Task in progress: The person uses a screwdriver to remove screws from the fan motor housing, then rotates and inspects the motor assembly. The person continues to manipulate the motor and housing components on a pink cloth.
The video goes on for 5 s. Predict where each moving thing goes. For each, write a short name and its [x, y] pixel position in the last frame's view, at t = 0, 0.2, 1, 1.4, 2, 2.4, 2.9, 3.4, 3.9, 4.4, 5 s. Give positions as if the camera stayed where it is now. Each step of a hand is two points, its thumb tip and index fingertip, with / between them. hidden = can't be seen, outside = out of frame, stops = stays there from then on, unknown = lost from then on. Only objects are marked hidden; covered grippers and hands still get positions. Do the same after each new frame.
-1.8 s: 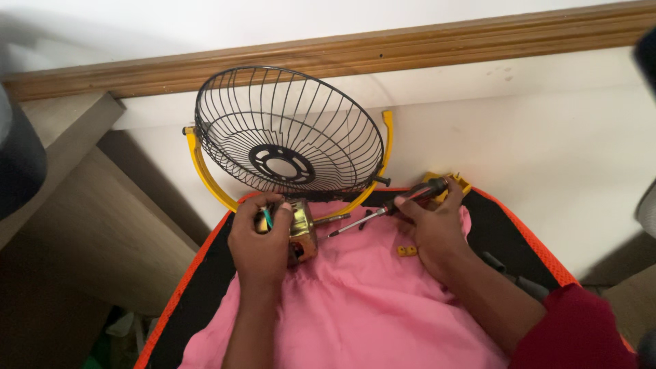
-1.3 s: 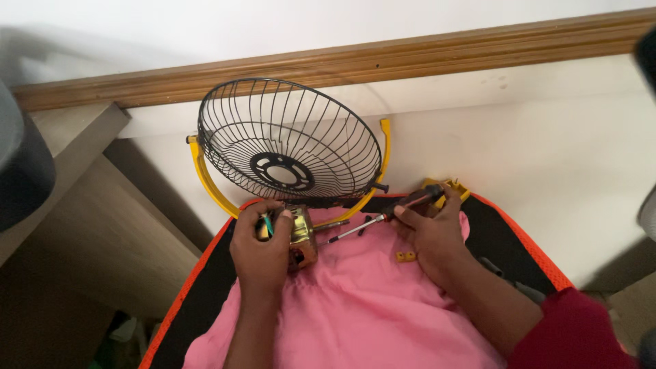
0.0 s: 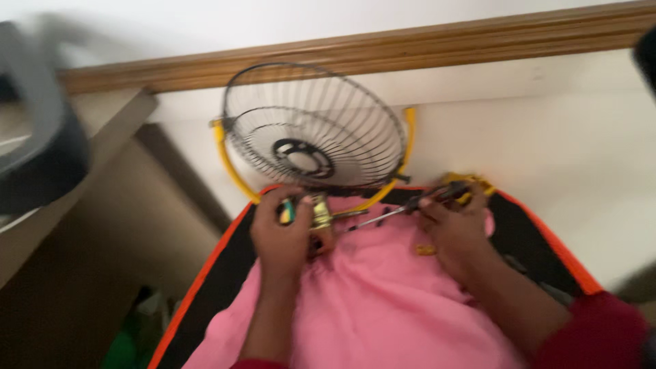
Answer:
right hand: [409, 209]/[422, 180] [424, 203]/[459, 182] [421, 208]/[459, 182] [416, 208]/[455, 180] [419, 203]/[457, 183] [419, 207]/[458, 187] [418, 208]/[447, 187] [421, 203]/[448, 184] [420, 202]/[455, 177] [423, 201]/[456, 182] [423, 202]/[450, 181]

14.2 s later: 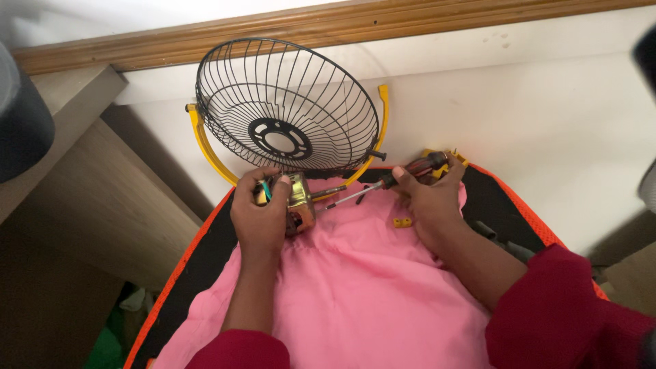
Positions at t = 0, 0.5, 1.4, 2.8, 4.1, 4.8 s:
left hand: [284, 180]/[274, 173] [285, 182]/[275, 174] [285, 180]/[276, 173] [285, 181]/[275, 174] [281, 178]/[274, 176] [265, 159]/[267, 170]

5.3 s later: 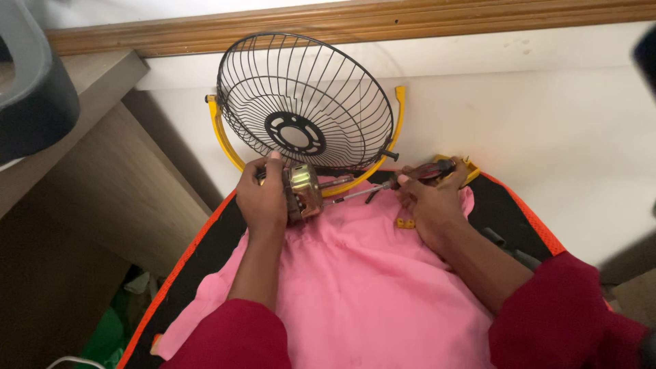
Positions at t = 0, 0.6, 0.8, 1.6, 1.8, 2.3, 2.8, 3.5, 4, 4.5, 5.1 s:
left hand: [276, 155]/[274, 163] [275, 160]/[274, 163] [279, 160]/[277, 161] [293, 166]/[280, 167] [293, 163]/[276, 167] [293, 163]/[277, 163] [294, 162]/[279, 160] stops
right hand: [399, 172]/[410, 159] [403, 178]/[448, 159] [417, 166]/[448, 162] [433, 165]/[447, 160] [434, 171]/[451, 158] [439, 165]/[450, 158] [439, 162]/[458, 156] [437, 160]/[456, 149] [437, 168]/[454, 152] [448, 159]/[455, 158] [445, 169]/[456, 163]

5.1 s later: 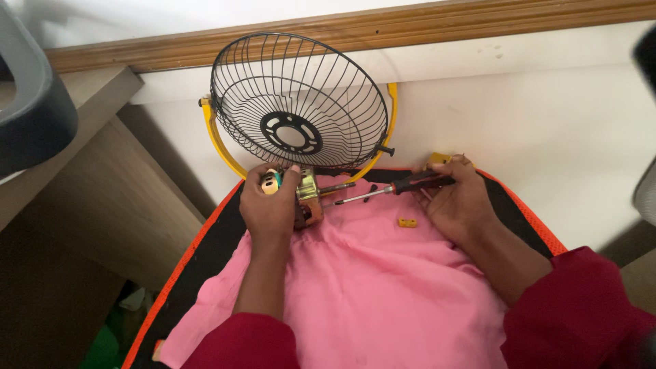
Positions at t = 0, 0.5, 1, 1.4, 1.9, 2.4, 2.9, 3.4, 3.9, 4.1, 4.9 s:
metal fan motor: [299, 195] [299, 196] [296, 193] [297, 192] [298, 194] [314, 183] [293, 193] stops
black and red screwdriver: [397, 188] [400, 185] [396, 186] [395, 184] [398, 191] [400, 221] [405, 185] stops
left hand: [294, 170]/[279, 168] [295, 172]/[280, 172] [292, 169]/[276, 166] [292, 167]/[276, 165] [293, 167]/[277, 165] [303, 162]/[288, 142] [378, 161]/[395, 147] [371, 164]/[386, 157] [377, 165]/[390, 157] [375, 167]/[387, 159] [373, 164]/[381, 177]
right hand: [439, 169]/[449, 163] [438, 175]/[455, 154] [444, 160]/[442, 159] [450, 159]/[445, 156] [448, 163]/[442, 162] [422, 193]/[418, 186] [383, 211]/[382, 146] [382, 211]/[385, 155] [375, 213]/[376, 189] [374, 219]/[376, 188] [372, 225]/[368, 197]

